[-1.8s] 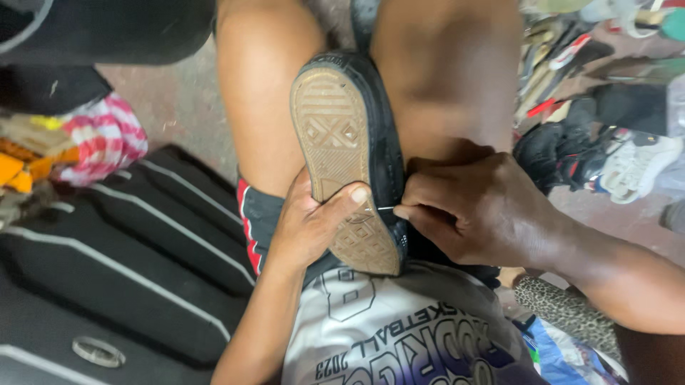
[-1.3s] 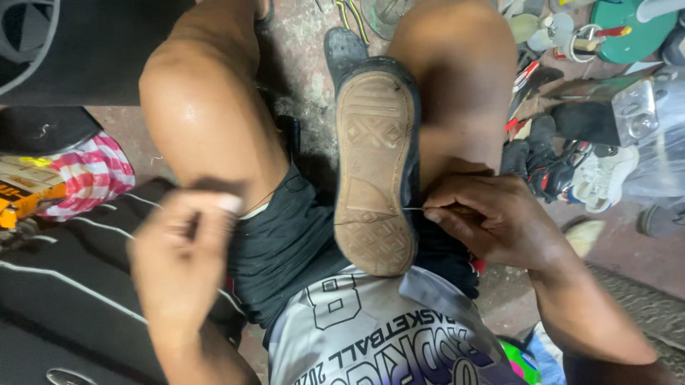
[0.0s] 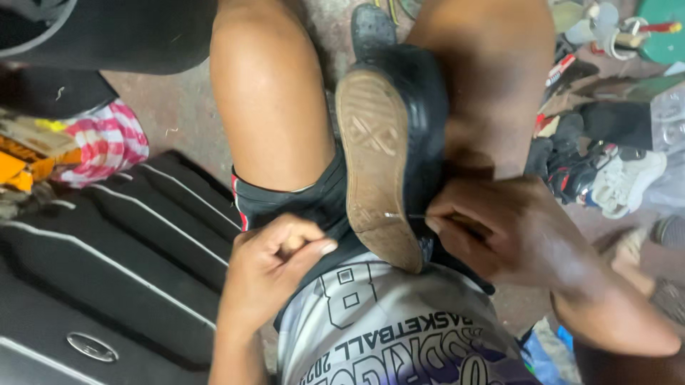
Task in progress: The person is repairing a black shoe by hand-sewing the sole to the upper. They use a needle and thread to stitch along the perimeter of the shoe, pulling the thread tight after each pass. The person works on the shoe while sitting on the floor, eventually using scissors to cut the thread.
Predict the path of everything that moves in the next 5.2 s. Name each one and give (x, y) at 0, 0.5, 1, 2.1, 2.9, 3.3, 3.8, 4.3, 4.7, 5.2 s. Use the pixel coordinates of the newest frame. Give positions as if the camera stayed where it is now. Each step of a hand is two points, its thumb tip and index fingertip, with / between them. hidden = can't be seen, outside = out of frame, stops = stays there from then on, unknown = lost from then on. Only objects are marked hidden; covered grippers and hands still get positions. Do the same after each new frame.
black shoe with tan sole: (390, 155) (374, 150) (364, 156) (360, 156) (357, 164) (355, 167) (358, 157) stops
brass-handled stitching awl: (430, 218) (422, 201) (402, 203) (392, 197) (420, 198) (473, 186) (465, 206) (441, 204) (407, 227) (446, 212)
black thread: (366, 229) (367, 204) (346, 208) (360, 196) (397, 194) (417, 193) (423, 203) (355, 212) (357, 212) (395, 225)
left hand: (327, 243)/(313, 233) (372, 214)/(360, 205) (308, 239)/(306, 237) (348, 204)/(345, 205) (371, 223)/(343, 208) (384, 227)/(331, 176) (390, 203)/(385, 185) (306, 204)/(305, 182) (295, 204)/(298, 173) (381, 234)/(386, 169)
right hand: (436, 219)/(440, 216) (418, 206)/(413, 195) (400, 212)/(400, 197) (410, 219)/(406, 207) (388, 209)/(437, 181) (444, 199)/(496, 182) (425, 213)/(487, 207) (423, 194)/(417, 176) (399, 213)/(398, 200) (432, 238)/(437, 236)

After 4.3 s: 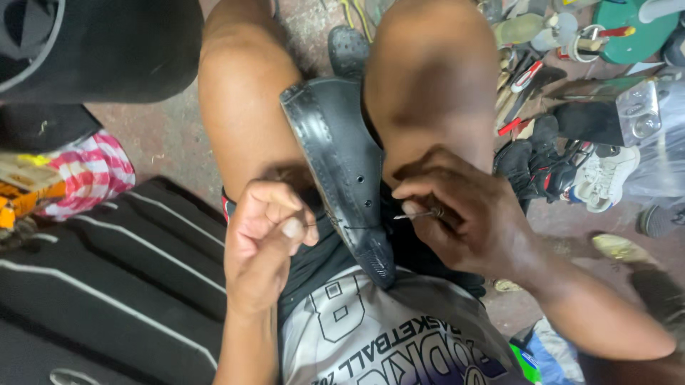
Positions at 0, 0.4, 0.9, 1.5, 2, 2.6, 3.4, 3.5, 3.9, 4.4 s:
brass-handled stitching awl: (428, 214) (397, 238) (434, 221) (413, 231) (395, 239) (421, 204) (396, 203) (397, 205) (394, 210) (387, 220)
black thread: (345, 227) (347, 226) (385, 237) (364, 199) (345, 167) (362, 228) (339, 221) (336, 221) (312, 225) hidden
left hand: (297, 221)/(294, 200) (285, 222)/(287, 191) (372, 247)/(372, 183) (383, 255)/(340, 156) (370, 254)/(305, 162) (338, 233)/(319, 220) (310, 232)/(302, 240) (284, 234)/(292, 240) (277, 233)/(259, 262) (313, 231)/(295, 197)
right hand: (410, 206)/(403, 188) (389, 224)/(387, 212) (422, 248)/(426, 245) (534, 92)/(540, 86) (409, 232)/(394, 205) (377, 243)/(389, 188) (361, 232)/(368, 188) (362, 232)/(367, 187) (360, 228)/(370, 188) (363, 254)/(370, 169)

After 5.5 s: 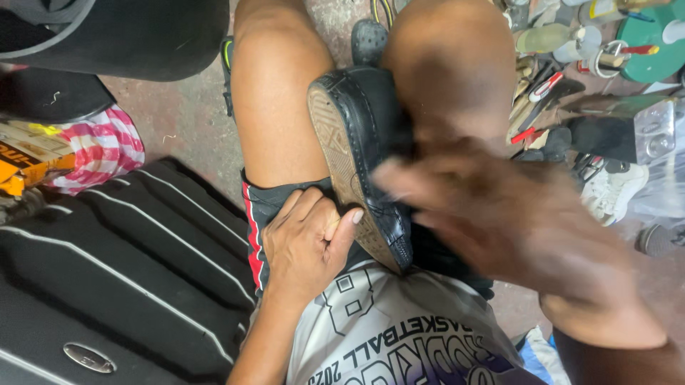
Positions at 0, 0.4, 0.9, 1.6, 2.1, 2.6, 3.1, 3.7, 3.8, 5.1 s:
black shoe with tan sole: (364, 166) (363, 164) (367, 167) (368, 161) (370, 158) (368, 162) (376, 160) (374, 160) stops
brass-handled stitching awl: (396, 220) (391, 222) (375, 196) (431, 205) (460, 198) (431, 178) (424, 193) (414, 211) (411, 210) (405, 205)
black thread: hidden hidden (341, 204) (419, 147) (352, 205) (330, 199) (320, 172) (470, 132) stops
left hand: (360, 210)/(326, 234) (356, 210)/(328, 234) (334, 207)/(312, 234) (361, 222)/(346, 197) (373, 213)/(314, 213) (345, 199)/(305, 218) (336, 212)/(286, 177) (390, 232)/(355, 195) (389, 232)/(354, 195) (382, 227)/(351, 196)
right hand: (419, 218)/(395, 173) (403, 215)/(398, 212) (399, 191)/(358, 168) (435, 217)/(429, 200) (432, 210)/(444, 228) (406, 184)/(423, 211) (605, 175)/(583, 175) (431, 222)/(411, 197) (427, 225)/(408, 201) (429, 236)/(404, 199)

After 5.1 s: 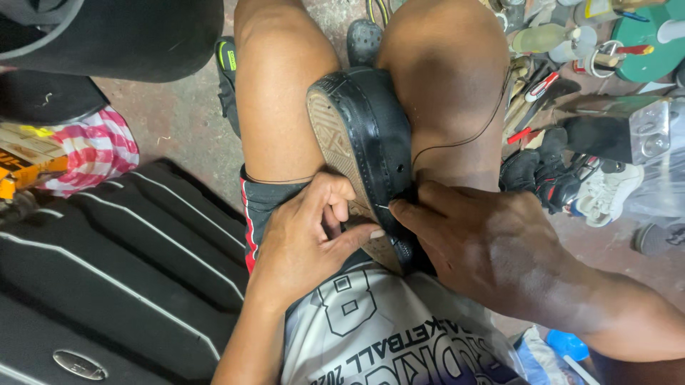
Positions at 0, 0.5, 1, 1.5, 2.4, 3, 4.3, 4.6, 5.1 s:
brass-handled stitching awl: (400, 211) (428, 208) (428, 190) (415, 191) (425, 192) (407, 195) (396, 199) (386, 198) (402, 198)
black thread: (469, 139) (469, 139) (469, 139) (469, 139) (304, 180) (348, 203) (356, 196) (357, 197) (371, 201)
left hand: (377, 232)/(345, 200) (382, 235)/(335, 191) (382, 230)/(319, 129) (382, 230)/(313, 130) (252, 194)/(231, 188) (296, 225)/(295, 225) (354, 204)/(349, 205) (352, 201)/(344, 202) (355, 206)/(343, 205)
right hand: (424, 242)/(400, 205) (421, 214)/(408, 198) (402, 198)/(415, 190) (392, 201)/(409, 190) (420, 202)/(412, 192) (401, 202)/(403, 189) (396, 203)/(403, 193) (391, 208)/(401, 206) (383, 208)/(427, 198)

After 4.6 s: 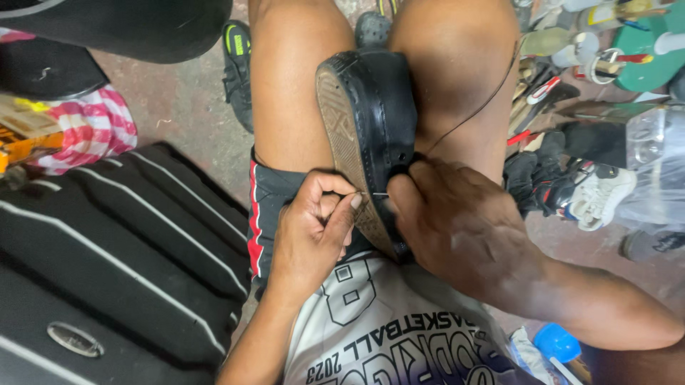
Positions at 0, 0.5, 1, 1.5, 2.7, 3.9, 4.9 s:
black shoe with tan sole: (369, 152) (369, 151) (367, 151) (375, 150) (391, 152) stops
brass-handled stitching awl: (393, 195) (409, 195) (435, 197) (475, 204) (488, 189) (488, 216) (460, 211)
black thread: (362, 194) (375, 198) (432, 167) (429, 183) (438, 183) (402, 202) (412, 128)
left hand: (357, 197)/(349, 197) (359, 202)/(347, 200) (401, 229)/(352, 189) (389, 231)/(342, 176) (367, 183)/(367, 168) (357, 200)/(359, 171) (409, 227)/(359, 138)
right hand: (397, 205)/(408, 203) (389, 204)/(434, 197) (406, 202)/(446, 194) (441, 206)/(501, 202) (458, 211)/(496, 191) (458, 227)/(466, 215) (545, 163)/(535, 143)

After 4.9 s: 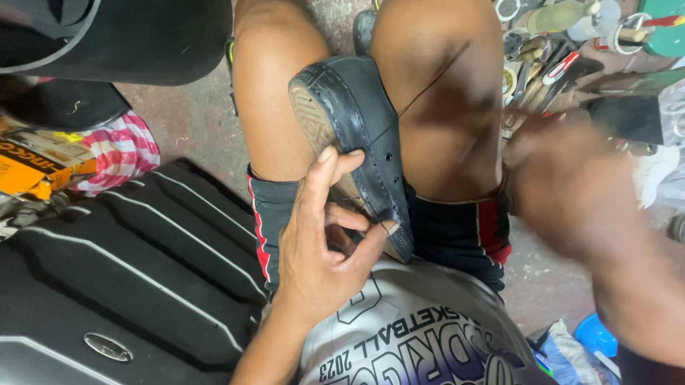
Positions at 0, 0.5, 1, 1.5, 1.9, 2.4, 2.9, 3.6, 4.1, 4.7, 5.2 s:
brass-handled stitching awl: (433, 208) (417, 206) (396, 201) (398, 194) (418, 198) (394, 133) (454, 205) (458, 179) (433, 180) (426, 193) (421, 203)
black thread: (387, 128) (388, 126) (374, 129) (317, 202) (336, 196) (283, 172) (273, 156) (272, 165) (322, 211) (438, 180) (488, 147)
left hand: (386, 226)/(318, 148) (335, 221)/(311, 175) (326, 208)/(327, 202) (260, 199)/(245, 228) (330, 206)/(292, 167) (348, 203)/(315, 232) (324, 183)/(313, 212) (364, 208)/(328, 197) (363, 212)/(302, 222) (396, 239)/(319, 171) (392, 231)/(324, 147)
right hand: (525, 149)/(512, 130) (417, 221)/(399, 174) (351, 221)/(363, 166) (358, 211)/(374, 160) (396, 234)/(416, 138) (394, 152)/(383, 102) (442, 225)/(436, 217) (455, 185)/(447, 213) (405, 189)/(423, 213) (553, 147)/(531, 136) (444, 212)/(423, 188)

